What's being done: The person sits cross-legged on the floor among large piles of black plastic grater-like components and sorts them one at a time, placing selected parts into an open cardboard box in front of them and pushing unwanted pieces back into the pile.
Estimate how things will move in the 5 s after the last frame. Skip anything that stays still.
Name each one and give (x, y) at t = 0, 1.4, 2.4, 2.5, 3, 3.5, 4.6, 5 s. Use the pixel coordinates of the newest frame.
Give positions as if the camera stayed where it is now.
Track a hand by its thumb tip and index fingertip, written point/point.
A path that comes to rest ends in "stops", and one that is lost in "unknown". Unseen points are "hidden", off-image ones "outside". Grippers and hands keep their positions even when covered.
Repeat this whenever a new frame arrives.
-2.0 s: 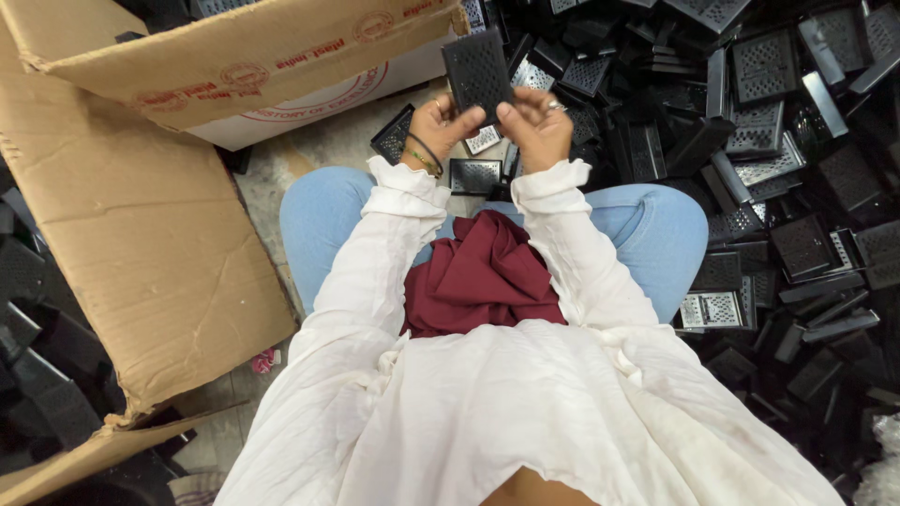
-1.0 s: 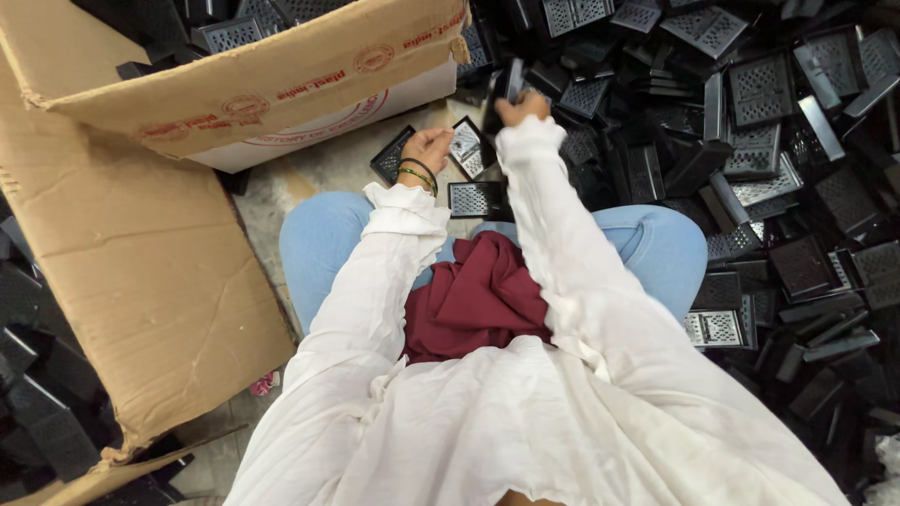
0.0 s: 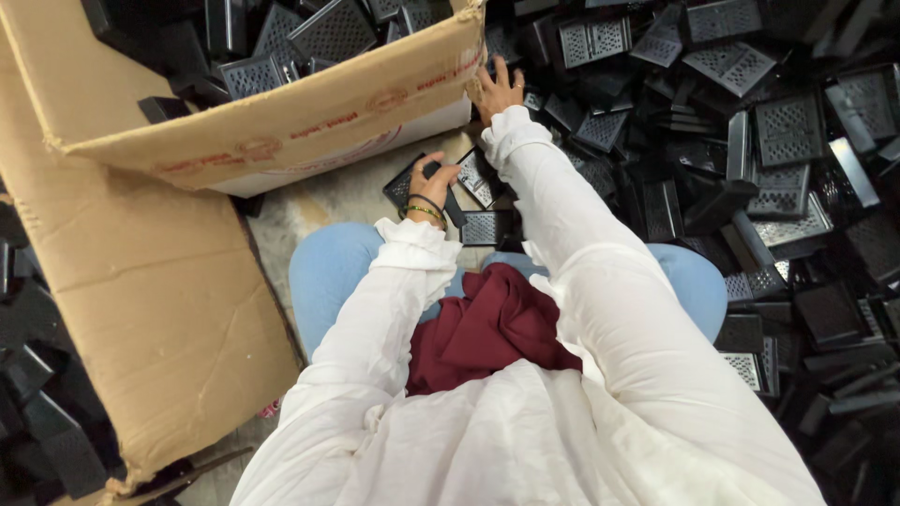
black plastic grater half: (433, 171) (423, 172) (441, 208) (440, 211) (438, 193) (429, 181) (441, 209) (443, 204)
left hand: (460, 157)/(442, 142) (447, 169)/(430, 144) (464, 208)/(449, 189) (463, 211)/(449, 193) (462, 193)/(446, 174) (455, 179)/(440, 160) (464, 211)/(449, 192) (466, 204)/(452, 186)
right hand: (465, 81)/(449, 58) (500, 138)/(495, 119) (480, 43)/(482, 17) (480, 38)/(486, 11) (514, 129)/(505, 127) (506, 261)/(490, 236) (495, 110)/(505, 86) (524, 167)/(534, 162)

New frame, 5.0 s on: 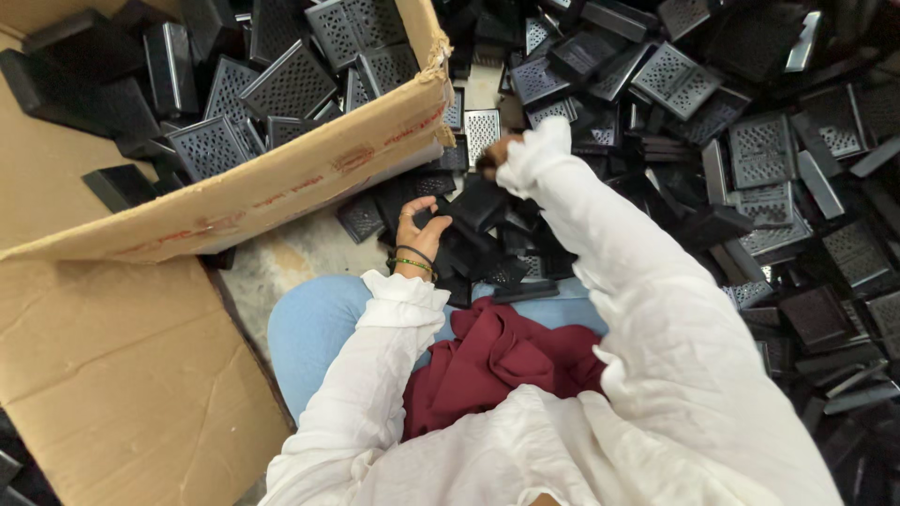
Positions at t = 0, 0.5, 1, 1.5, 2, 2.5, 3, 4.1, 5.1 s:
black plastic grater half: (423, 219) (431, 221) (422, 225) (416, 229) (421, 228) (416, 229) (417, 245) (406, 168) (412, 176)
left hand: (447, 218)/(431, 200) (453, 222)/(442, 204) (446, 223)/(431, 206) (438, 230)/(422, 213) (444, 228)/(429, 211) (439, 229)/(423, 212) (440, 245)/(424, 229) (429, 164)/(412, 144) (432, 176)/(417, 158)
right hand: (502, 178)/(511, 172) (509, 137)/(520, 119) (526, 144)/(528, 106) (514, 72)/(533, 40) (504, 177)/(500, 146) (509, 112)/(526, 93) (523, 80)/(538, 28) (531, 232)/(500, 219) (486, 129)/(490, 102)

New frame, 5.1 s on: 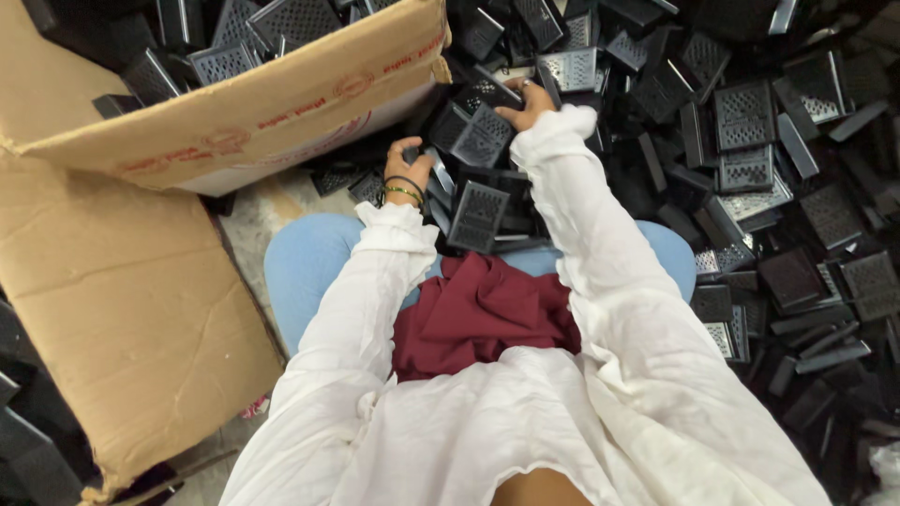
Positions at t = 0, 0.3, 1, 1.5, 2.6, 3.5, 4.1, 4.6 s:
black plastic grater half: (412, 153) (402, 132) (436, 123) hidden hidden hidden hidden hidden
black perforated grater plate: (543, 87) (512, 117) (473, 111) (441, 152) (455, 173) (452, 172) (457, 143) hidden
left hand: (432, 153)/(418, 135) (424, 125)/(407, 108) (465, 115)/(446, 131) (361, 104)/(431, 89) (403, 136)/(439, 109) (447, 144)/(452, 118) (462, 181)/(458, 160) (395, 76)/(365, 73)
right hand: (486, 107)/(491, 81) (524, 140)/(533, 120) (481, 150)/(496, 121) (448, 199)/(457, 154) (451, 212)/(464, 171) (451, 212)/(463, 171) (495, 169)/(492, 153) (521, 151)/(528, 139)

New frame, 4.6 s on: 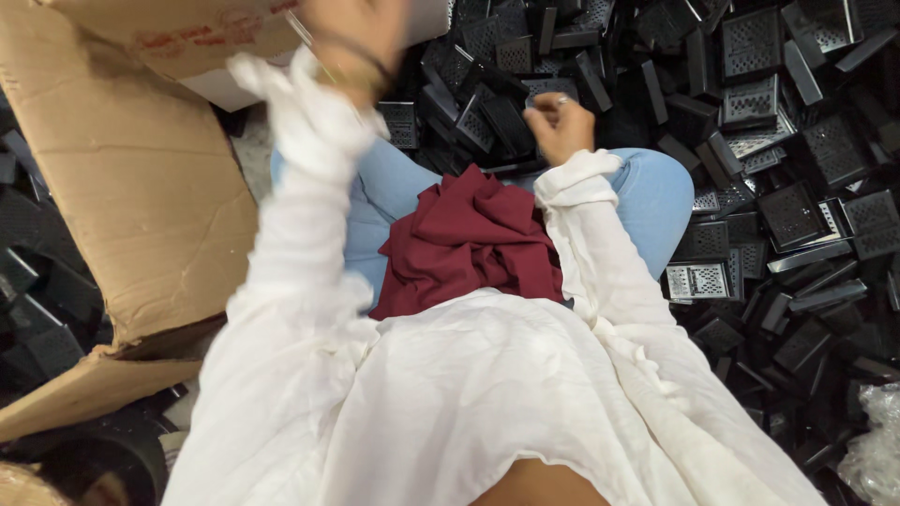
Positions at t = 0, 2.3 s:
left hand: (406, 7)/(377, 3) (408, 25)/outside
right hand: (531, 111)/(538, 100) (535, 103)/(553, 87)

